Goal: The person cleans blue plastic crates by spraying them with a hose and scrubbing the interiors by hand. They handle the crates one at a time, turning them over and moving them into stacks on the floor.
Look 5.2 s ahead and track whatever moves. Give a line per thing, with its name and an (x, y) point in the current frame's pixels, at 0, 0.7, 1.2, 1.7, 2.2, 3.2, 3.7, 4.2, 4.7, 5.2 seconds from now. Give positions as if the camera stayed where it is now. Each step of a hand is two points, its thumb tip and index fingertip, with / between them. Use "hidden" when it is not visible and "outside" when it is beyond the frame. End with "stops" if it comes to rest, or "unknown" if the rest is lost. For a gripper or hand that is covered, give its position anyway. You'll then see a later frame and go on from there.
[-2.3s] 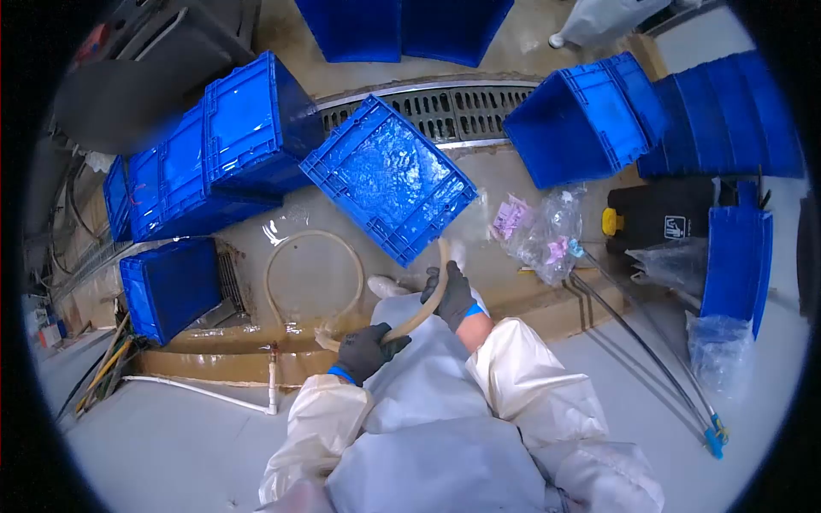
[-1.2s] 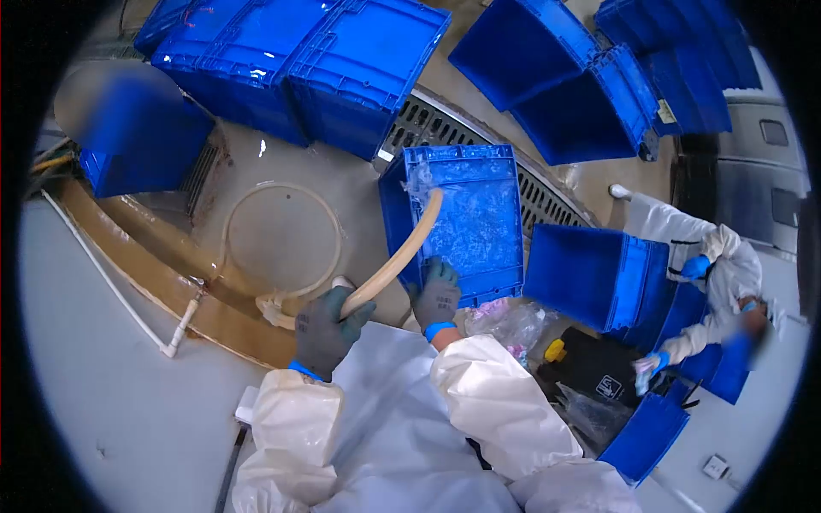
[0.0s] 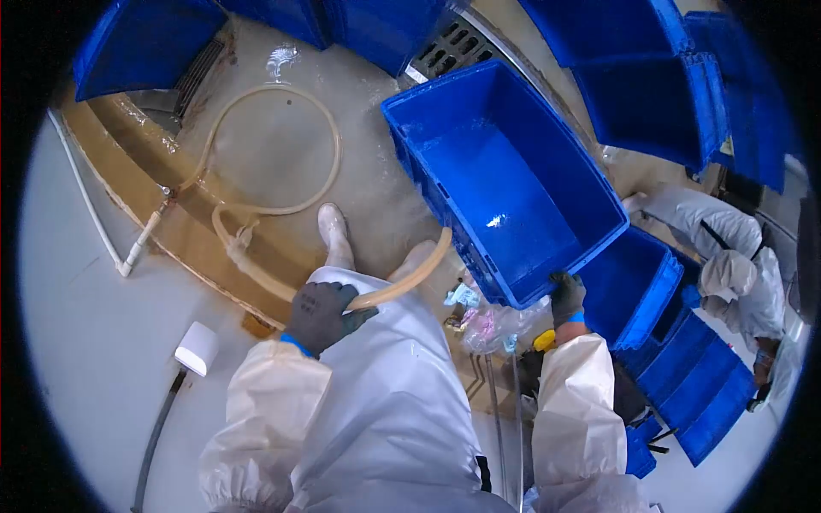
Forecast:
beige rubber hose: (378, 296) (365, 209) (380, 215) (310, 190) (286, 188) (547, 236) (545, 222) (545, 207) (532, 254) (468, 201)
blue plastic crate: (503, 182) (518, 182) (565, 185) (510, 231) (477, 249) (479, 261) (485, 256) (494, 253) (482, 253) (519, 257)
left hand: (372, 314)/(350, 304) (357, 231)/(334, 223) (359, 241)/(340, 235) (279, 230)/(261, 230) (245, 228)/(230, 227) (549, 250)/(523, 226) (544, 226)/(520, 207) (544, 214)/(518, 194) (529, 264)/(502, 240) (432, 226)/(398, 229)
right hand: (558, 273)/(562, 269) (578, 264)/(580, 257) (606, 239)/(619, 223) (487, 317)/(491, 307) (422, 350)/(424, 343) (415, 344)/(414, 340) (410, 348)/(410, 343) (420, 348)/(423, 341) (413, 346)/(413, 343) (452, 335)/(455, 330)

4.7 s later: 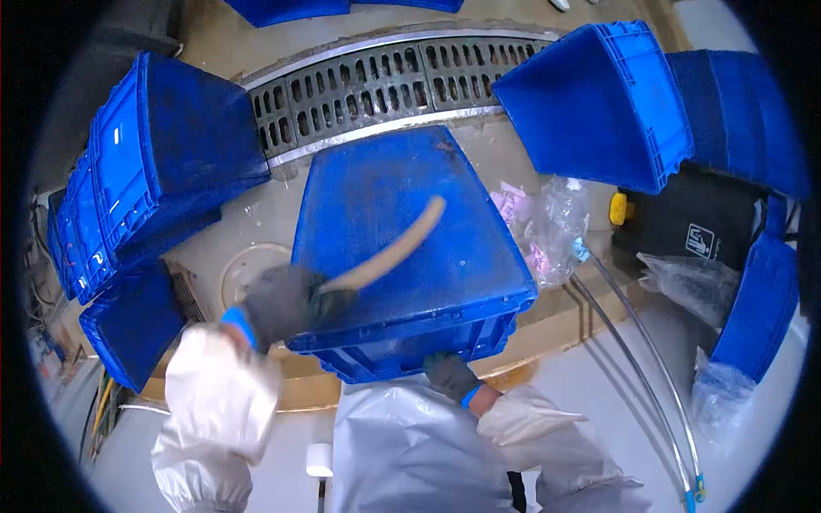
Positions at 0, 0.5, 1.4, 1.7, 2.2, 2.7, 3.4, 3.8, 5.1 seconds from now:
beige rubber hose: (363, 273) (258, 317) (209, 358) (201, 344) (220, 315) (223, 266) (221, 259) (183, 328) (188, 396)
blue plastic crate: (410, 254) (400, 248) (438, 171) (469, 132) (528, 92) (568, 99) (607, 110) (600, 129) (600, 129)
blue plastic crate: (177, 147) (177, 147) (177, 147) (177, 147) (177, 147) (177, 147) (177, 147) (177, 147) (274, 182)
left hand: (347, 302)/(321, 298) (238, 370)/(237, 381) (209, 404)/(212, 410) (201, 393)/(200, 394) (217, 357)/(218, 368) (208, 319)/(206, 327) (210, 300)/(206, 313) (188, 373)/(191, 381) (206, 427)/(202, 427)
right hand: (431, 370)/(431, 367) (426, 357)/(430, 348) (434, 264)/(470, 253) (460, 146)/(501, 162) (596, 57)/(608, 86) (659, 97)/(658, 105) (632, 125)/(644, 130) (384, 104)/(396, 74) (216, 312)/(186, 274)

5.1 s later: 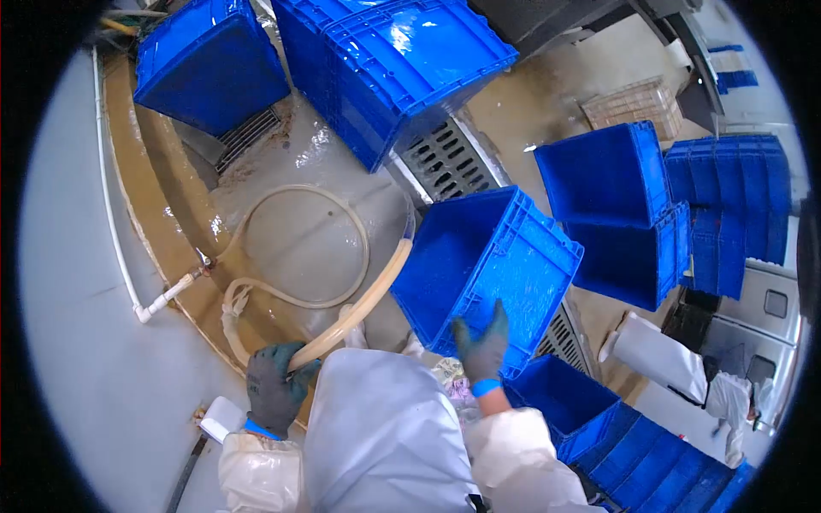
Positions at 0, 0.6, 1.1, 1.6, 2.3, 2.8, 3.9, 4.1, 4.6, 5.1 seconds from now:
beige rubber hose: (344, 324) (460, 378) (494, 370) (499, 367) (483, 331) (487, 357) (387, 290) (386, 304) (449, 318) (435, 326)
blue plastic crate: (485, 276) (505, 312) (510, 323) (488, 322) (482, 322) (492, 314) (459, 333) (449, 333) (446, 334) (453, 333)
left hand: (317, 367)/(300, 356) (457, 395)/(432, 386) (494, 380)/(473, 374) (504, 372)/(485, 371) (486, 341)/(467, 336) (485, 366)/(469, 357) (366, 317)/(349, 324) (364, 324)/(344, 329) (425, 344)/(402, 344) (409, 360)/(387, 356)
right hand: (462, 326)/(501, 302) (542, 366)/(559, 348) (554, 384)/(568, 368) (522, 391)/(531, 380) (516, 389)/(518, 385) (543, 368)/(543, 368) (432, 390)/(437, 386) (419, 395)/(420, 390) (411, 397)/(411, 388) (428, 390)/(429, 384)

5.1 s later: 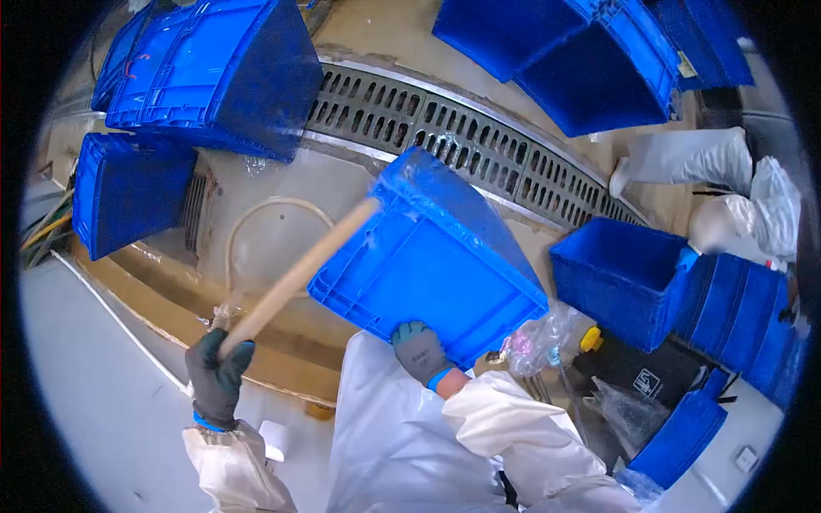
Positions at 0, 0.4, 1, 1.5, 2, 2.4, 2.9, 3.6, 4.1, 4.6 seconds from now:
beige rubber hose: (278, 295) (277, 314) (447, 323) (421, 283) (451, 236) (475, 280) (483, 321) (368, 270) (337, 295) (407, 315)
blue plastic crate: (427, 263) (477, 187) (461, 212) (482, 223) (491, 228) (494, 228) (494, 233) (559, 204) (489, 277) (503, 281)
left hand: (249, 343)/(237, 347) (265, 362)/(256, 370) (450, 335)/(422, 335) (421, 298)/(400, 301) (460, 247)/(435, 251) (474, 291)/(456, 292) (485, 331)/(462, 327) (359, 296)/(336, 305) (318, 335)/(301, 341) (382, 351)/(357, 356)
right hand: (402, 343)/(402, 336) (497, 247)/(498, 234) (545, 228)/(550, 217) (542, 283)/(545, 269) (540, 287)/(543, 277) (539, 288)/(542, 278) (541, 287)/(542, 279) (544, 269)/(549, 260) (469, 373)/(468, 366) (475, 364)/(475, 356)

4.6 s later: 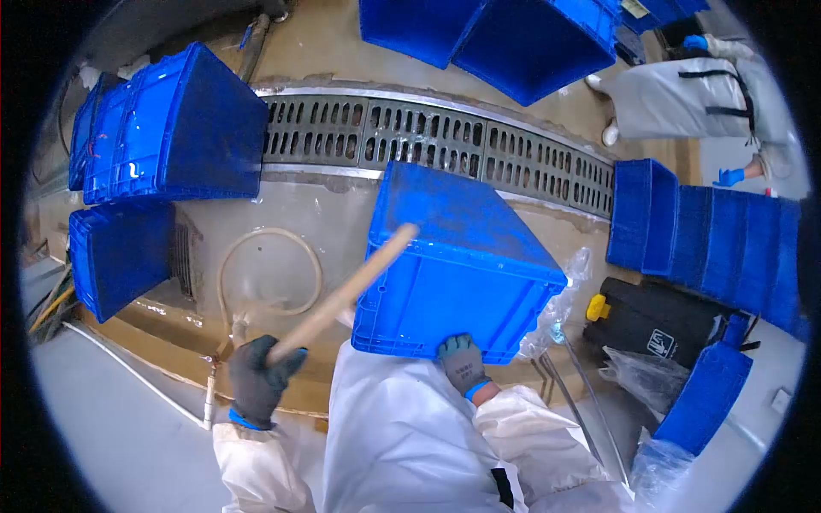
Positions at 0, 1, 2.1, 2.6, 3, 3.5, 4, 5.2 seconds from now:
beige rubber hose: (321, 317) (265, 290) (228, 244) (243, 249) (252, 254) (256, 250) (278, 258) (343, 264)
blue plastic crate: (452, 267) (573, 177) (592, 253) stops
blue plastic crate: (417, 28) (417, 28) (417, 28) outside outside (336, 135) stops
blue plastic crate: (532, 49) (532, 49) (532, 49) (532, 49) (532, 49) (532, 49) (539, 29) (607, 60)
left hand: (300, 353)/(282, 360) (250, 336)/(246, 349) (216, 283)/(210, 301) (235, 275)/(230, 297) (239, 289)/(231, 297) (241, 284)/(233, 304) (265, 282)/(258, 300) (350, 278)/(330, 297)
right hand: (445, 357)/(444, 349) (634, 194)/(633, 183) (478, 46)/(491, 21) outside outside (450, 1)/outside (552, 11)/(552, 5) (586, 13)/outside

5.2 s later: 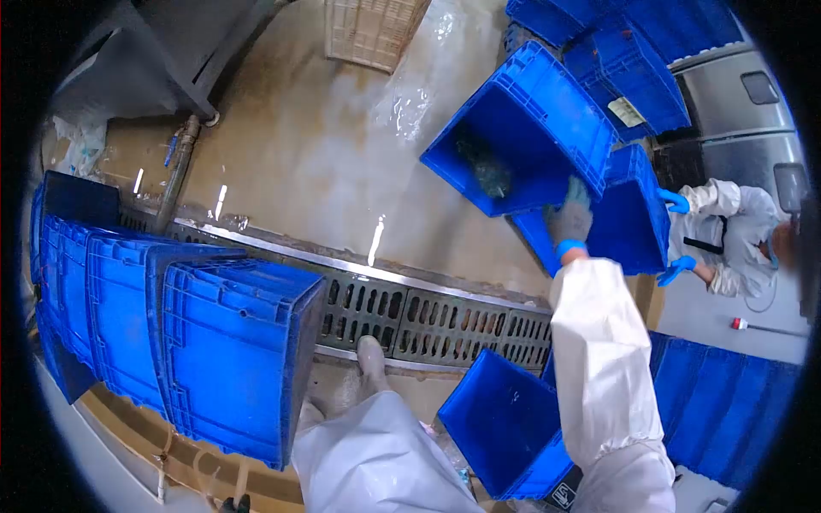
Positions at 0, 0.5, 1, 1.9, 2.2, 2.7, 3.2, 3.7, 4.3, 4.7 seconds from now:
beige rubber hose: (241, 478) (249, 484) (244, 478) (253, 495) (262, 502) (263, 502) (259, 499) (246, 496) (221, 481) (228, 480)
blue plastic crate: (520, 135) (518, 145) (438, 231) (378, 270) (378, 270) (378, 270) (378, 270) (397, 265) (400, 316) (396, 382)
crumpled green plastic bag: (486, 167) (486, 167) (486, 167) (366, 286) (369, 276) (359, 282) (303, 105) stops
left hand: (245, 497)/(236, 496) (246, 507)/(247, 493) (247, 494)/(234, 498) (260, 502)/(249, 509) (266, 506)/(258, 510) (268, 506)/outside (262, 509)/outside (247, 504)/(239, 508) (217, 495)/(208, 491) (222, 504)/(212, 505)
right hand: (546, 205)/(574, 177) (567, 177)/(569, 168) (533, 263)/(543, 255) (376, 317)/(400, 285) (362, 314)/(375, 286) (370, 290)/(379, 291) (394, 135)/(404, 123) (438, 306)/(435, 306) (429, 356)/(430, 358) (418, 426)/(417, 427)

